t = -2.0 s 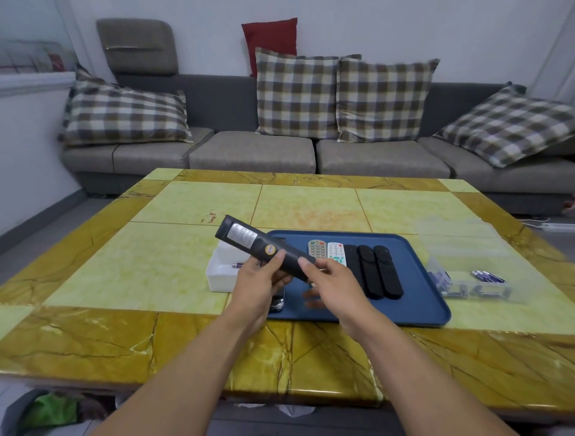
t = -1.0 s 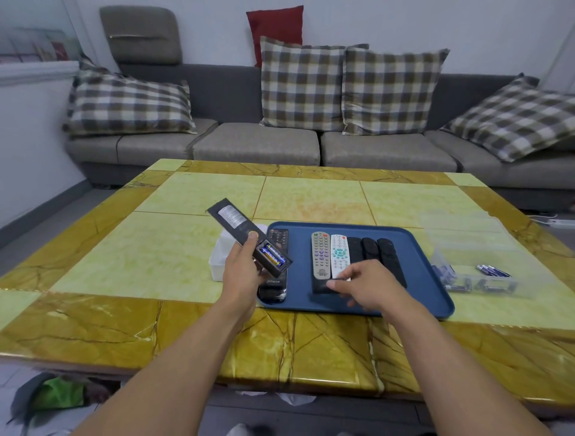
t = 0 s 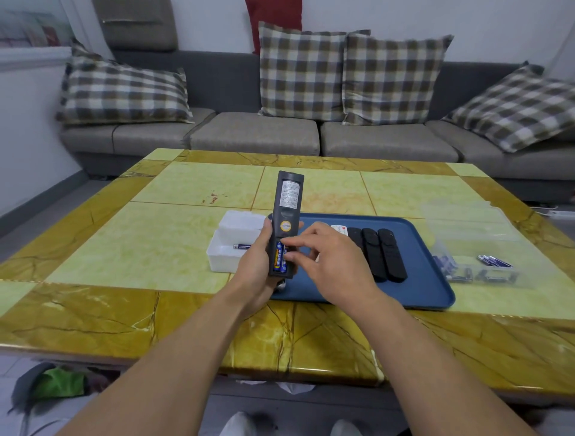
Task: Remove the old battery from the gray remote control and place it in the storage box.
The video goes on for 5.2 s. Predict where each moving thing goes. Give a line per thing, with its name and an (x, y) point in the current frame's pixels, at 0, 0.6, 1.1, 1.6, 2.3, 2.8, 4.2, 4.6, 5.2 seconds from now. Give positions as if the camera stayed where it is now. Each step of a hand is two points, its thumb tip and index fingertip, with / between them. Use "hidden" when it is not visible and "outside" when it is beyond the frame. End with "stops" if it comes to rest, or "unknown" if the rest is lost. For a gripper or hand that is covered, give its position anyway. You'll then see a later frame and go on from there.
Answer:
gray remote control with white face: (286, 225) (286, 232) (286, 236) (286, 244) (277, 234) (284, 245) (288, 249) (291, 267) (280, 237)
old blue and yellow battery: (284, 258) (283, 264) (283, 267) (286, 272) (319, 255) hidden hidden hidden (333, 258)
old blue and yellow battery: (278, 257) (277, 263) (278, 265) (282, 272) (280, 258) (276, 271) (282, 274) (306, 269) (336, 262)
left hand: (270, 220)/(301, 228) (272, 223)/(302, 239) (273, 228)/(298, 248) (270, 228)/(300, 243) (263, 228)/(284, 237) (273, 238)/(291, 246) (276, 239)/(300, 246) (292, 252)/(308, 253) (275, 225)/(288, 235)
right hand: (287, 251)/(282, 238) (282, 254)/(278, 244) (282, 247)/(278, 248) (284, 257)/(285, 249) (312, 247)/(305, 233) (280, 268)/(276, 267) (280, 275)/(275, 270) (283, 247)/(280, 249) (335, 244)/(322, 239)

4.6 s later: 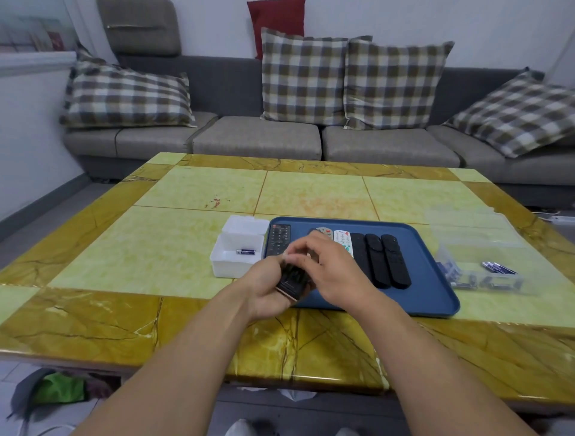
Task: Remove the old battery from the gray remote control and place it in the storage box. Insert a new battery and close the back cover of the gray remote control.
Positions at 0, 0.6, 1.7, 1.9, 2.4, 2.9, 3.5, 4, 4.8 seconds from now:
gray remote control with white face: (296, 273) (284, 243) (178, 237) (169, 240) (160, 236) (175, 231) (317, 248) (323, 260) (320, 264)
old blue and yellow battery: hidden (337, 264) (272, 232) (240, 229) hidden hidden hidden hidden hidden
old blue and yellow battery: (310, 275) (340, 268) hidden hidden hidden hidden hidden hidden hidden
left hand: (297, 258)/(312, 259) (280, 231)/(292, 240) (183, 236)/(192, 240) (175, 237)/(183, 240) (171, 233)/(177, 238) (178, 229)/(189, 233) (316, 252)/(320, 244) (322, 270)/(322, 258) (328, 249)/(313, 237)
right hand: (288, 254)/(285, 255) (339, 250)/(326, 245) (276, 243)/(263, 243) (245, 233)/(244, 237) (240, 253)/(239, 248) (247, 251)/(241, 248) (318, 246)/(311, 253) (324, 265)/(327, 252) (370, 244)/(370, 235)

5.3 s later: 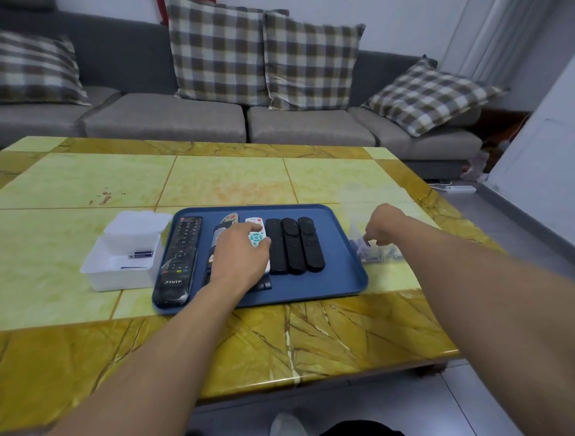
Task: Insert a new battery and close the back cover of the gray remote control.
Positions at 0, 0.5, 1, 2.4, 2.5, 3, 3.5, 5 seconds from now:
gray remote control with white face: (218, 252) (221, 257) (229, 251) (215, 245) (209, 246) (218, 243) (197, 239) (209, 232)
new purple battery: hidden hidden (340, 196) (263, 243) (270, 242) (254, 246) (255, 212) (217, 258)
new purple battery: hidden hidden (344, 200) hidden hidden hidden (255, 255) (272, 260)
left hand: (266, 235)/(259, 224) (236, 249)/(220, 228) (243, 261)/(222, 229) (211, 227)/(230, 225) (205, 228)/(220, 227) (215, 225)/(237, 226) (197, 217)/(215, 223) (216, 236)/(227, 227)
right hand: (369, 237)/(373, 236) (361, 232)/(378, 235) (339, 189)/(331, 192) (269, 219)/(264, 217) (275, 223)/(271, 218) (264, 228)/(263, 221) (258, 207)/(250, 209) (277, 197)/(272, 214)

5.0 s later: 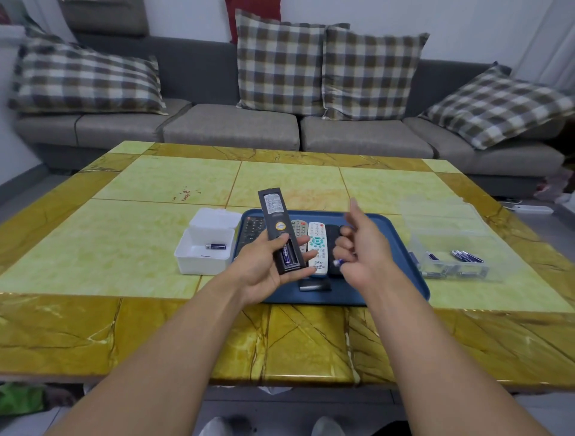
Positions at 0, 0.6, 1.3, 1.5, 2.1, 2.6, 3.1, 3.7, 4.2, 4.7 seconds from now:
gray remote control with white face: (281, 231) (268, 230) (266, 220) (270, 217) (277, 225) (271, 222) (266, 220) (272, 218) (260, 225) (246, 221)
dark gray battery cover: (314, 285) (314, 285) (314, 285) (314, 285) (314, 285) (314, 285) (314, 285) (314, 285) (313, 288) (296, 249)
new purple battery: (287, 255) (276, 252) (276, 245) (277, 245) (280, 246) (277, 245) (276, 244) (284, 250) (269, 252) (260, 246)
new purple battery: (338, 263) (324, 244) (307, 221) (299, 230) (291, 239) (283, 242) (282, 240) (289, 248) (274, 250) (266, 243)
left hand: (287, 235)/(296, 228) (276, 235)/(282, 228) (262, 218)/(276, 217) (264, 217)/(280, 216) (269, 223)/(287, 225) (265, 219)/(280, 218) (265, 220)/(279, 215) (287, 229)/(287, 218) (271, 236)/(274, 224) (257, 231)/(259, 220)
right hand: (347, 204)/(341, 219) (326, 231)/(323, 226) (305, 227)/(306, 217) (299, 235)/(289, 219) (292, 238)/(291, 232) (285, 256)/(285, 239) (287, 250)/(286, 237) (284, 258)/(301, 254) (315, 292)/(318, 273) (296, 253)/(301, 244)

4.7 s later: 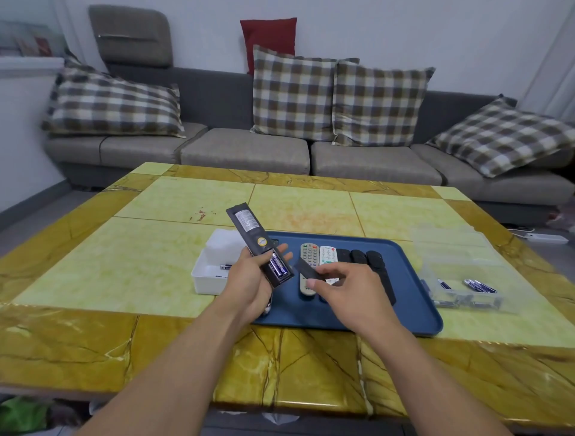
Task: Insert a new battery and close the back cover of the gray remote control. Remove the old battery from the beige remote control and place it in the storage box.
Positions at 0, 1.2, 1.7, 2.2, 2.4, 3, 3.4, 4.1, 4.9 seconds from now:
gray remote control with white face: (261, 244) (298, 250) (301, 251) (285, 268) (280, 271) (285, 272) (298, 276) stops
dark gray battery cover: (309, 272) (297, 272) hidden hidden hidden hidden hidden hidden hidden
beige remote control with black back: (309, 265) (309, 265) (309, 265) (309, 265) (309, 265) (309, 265) (311, 265) (315, 270) (339, 255)
left hand: (272, 254)/(273, 243) (293, 250)/(296, 239) (284, 253)/(285, 234) (266, 291)/(272, 257) (265, 298)/(273, 264) (275, 304)/(287, 278) (291, 302)/(293, 271) stops
right hand: (310, 277)/(314, 268) (301, 275)/(302, 277) (295, 278)/(290, 269) (291, 278)/(290, 274) (284, 278)/(290, 276) (305, 283)/(300, 288) (304, 286)/(307, 264) (308, 296)/(308, 273) (337, 262)/(344, 246)

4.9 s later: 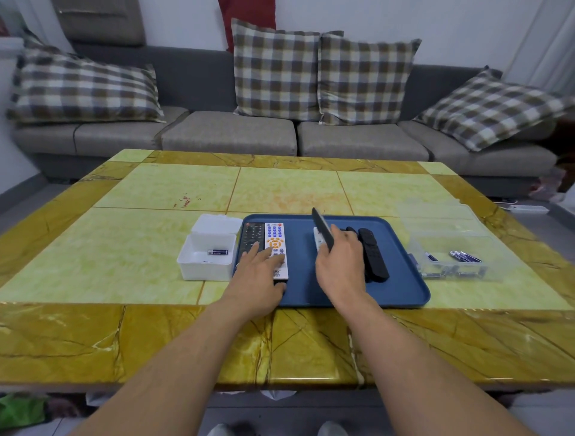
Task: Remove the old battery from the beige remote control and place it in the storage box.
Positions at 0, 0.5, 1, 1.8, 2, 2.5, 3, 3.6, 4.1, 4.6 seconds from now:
beige remote control with black back: (324, 231) (354, 230) (279, 232) (273, 239) (275, 241) (265, 240) (281, 239) (280, 242) (279, 254) (284, 246)
black battery cover with white label: hidden hidden (293, 237) (270, 257) (271, 260) (315, 273) (333, 293) hidden hidden hidden
left hand: (286, 281)/(281, 248) (294, 261)/(291, 237) (285, 226)/(286, 230) (260, 225)/(285, 230) (264, 227)/(288, 233) (254, 232)/(275, 238) (271, 234)/(286, 231) (271, 233)/(294, 234) (277, 245)/(291, 248) (274, 239)/(298, 231)
right hand: (325, 240)/(333, 224) (353, 234)/(348, 231) (296, 239)/(302, 241) (280, 240)/(277, 231) (280, 238)/(277, 235) (320, 256)/(326, 254) (309, 253)/(308, 250) (279, 258)/(277, 248) (279, 267)/(279, 266) (287, 245)/(282, 243)

